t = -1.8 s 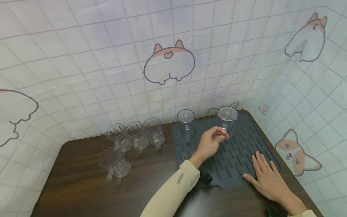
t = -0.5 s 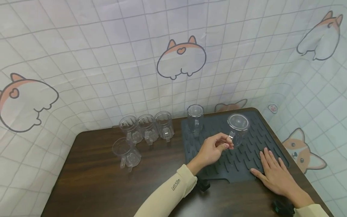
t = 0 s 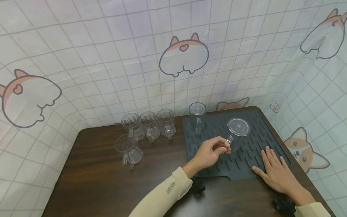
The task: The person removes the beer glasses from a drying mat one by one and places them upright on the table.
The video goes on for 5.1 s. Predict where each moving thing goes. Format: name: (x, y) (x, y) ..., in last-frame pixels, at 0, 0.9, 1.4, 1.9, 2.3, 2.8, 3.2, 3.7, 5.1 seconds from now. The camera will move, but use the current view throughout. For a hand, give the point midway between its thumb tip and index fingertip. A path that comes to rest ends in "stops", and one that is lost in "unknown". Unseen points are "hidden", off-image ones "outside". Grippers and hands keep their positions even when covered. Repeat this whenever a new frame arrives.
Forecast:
clear beer mug with handle: (236, 134) (226, 139) (218, 140) (212, 143) (208, 145) (206, 146) (205, 144) (207, 139) (203, 135)
left hand: (226, 147) (215, 152) (207, 155) (208, 158) (209, 161) (209, 163) (208, 161) (189, 149) (186, 145)
right hand: (254, 156) (256, 140) (250, 133) (233, 134) (224, 138) (219, 142) (218, 141) (222, 137) (217, 135)

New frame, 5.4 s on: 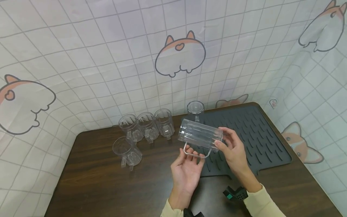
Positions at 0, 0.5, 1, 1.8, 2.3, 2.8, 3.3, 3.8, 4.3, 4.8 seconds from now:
clear beer mug with handle: (201, 134) (197, 134) (188, 132) (161, 141) (149, 144) (148, 146) (147, 149) stops
left hand: (183, 145) (181, 146) (173, 144) (158, 153) (150, 157) (149, 158) (148, 159) (147, 159) (139, 160) (153, 145)
right hand: (215, 134) (217, 130) (238, 125) (256, 141) (256, 147) (257, 151) (257, 152) unknown

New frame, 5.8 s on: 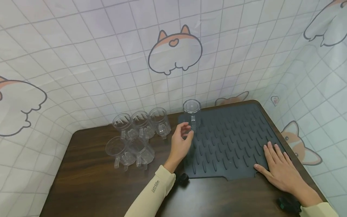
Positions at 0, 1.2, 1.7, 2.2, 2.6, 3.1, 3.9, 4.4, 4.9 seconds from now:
clear beer mug with handle: (192, 114) (191, 113) (193, 112) (195, 113) (198, 119) (195, 126) (196, 134) (196, 138) (195, 141)
left hand: (189, 126) (194, 124) (195, 124) (194, 129) (194, 135) (190, 141) (194, 151) (197, 156) (198, 159)

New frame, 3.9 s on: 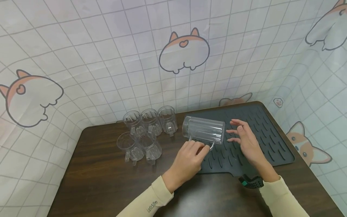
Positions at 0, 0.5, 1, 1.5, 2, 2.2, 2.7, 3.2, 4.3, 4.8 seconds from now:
clear beer mug with handle: (204, 130) (203, 135) (202, 138) (203, 137) (205, 131) (207, 127) (205, 128) (201, 131) (195, 128) (186, 127)
left hand: (202, 146) (204, 151) (205, 155) (205, 154) (195, 147) (187, 142) (182, 140) (183, 141) (179, 140) (175, 139)
right hand: (231, 123) (220, 129) (216, 134) (215, 134) (218, 127) (220, 125) (220, 127) (216, 129) (216, 123) (232, 124)

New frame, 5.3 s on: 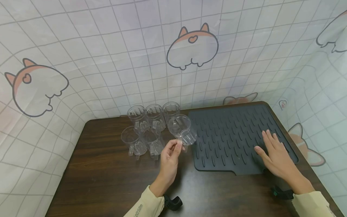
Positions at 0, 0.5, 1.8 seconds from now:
clear beer mug with handle: (183, 130) (176, 134) (174, 137)
right hand: (256, 138) (266, 151) (267, 153)

